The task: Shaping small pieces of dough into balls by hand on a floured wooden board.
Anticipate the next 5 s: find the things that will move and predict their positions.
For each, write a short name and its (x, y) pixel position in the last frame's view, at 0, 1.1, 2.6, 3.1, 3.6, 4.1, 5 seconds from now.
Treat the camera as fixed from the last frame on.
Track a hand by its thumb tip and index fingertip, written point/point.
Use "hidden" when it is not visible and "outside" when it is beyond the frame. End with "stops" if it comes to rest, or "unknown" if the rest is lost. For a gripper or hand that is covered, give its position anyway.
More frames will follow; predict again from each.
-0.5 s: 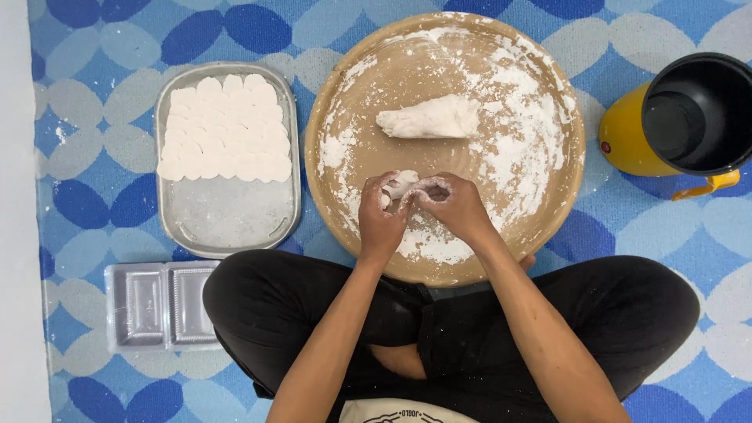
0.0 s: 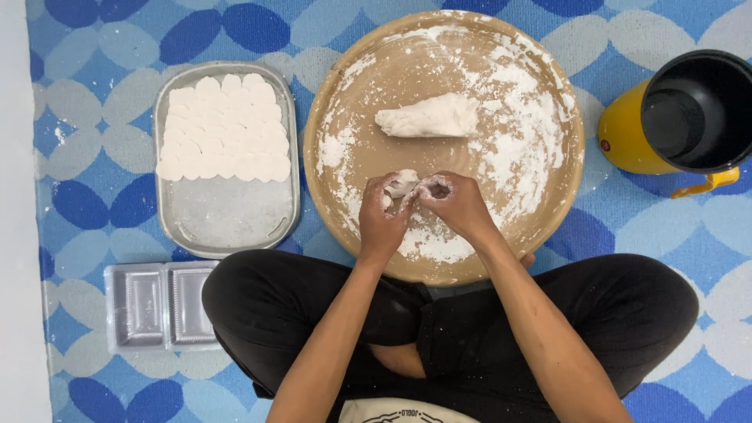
small white dough ball: hidden hidden (411, 191) (403, 197) (394, 203) (387, 209) hidden
left hand: (421, 195)/(399, 179) (419, 197)/(403, 179) (409, 198)/(400, 177) (412, 201)/(410, 189) (392, 182)/(414, 176) (372, 174)/(403, 181) (380, 177)/(393, 167)
right hand: (420, 200)/(424, 196) (419, 204)/(423, 200) (414, 218)/(421, 187) (411, 214)/(413, 195) (457, 169)/(451, 171) (419, 200)/(400, 184) (399, 215)/(403, 190)

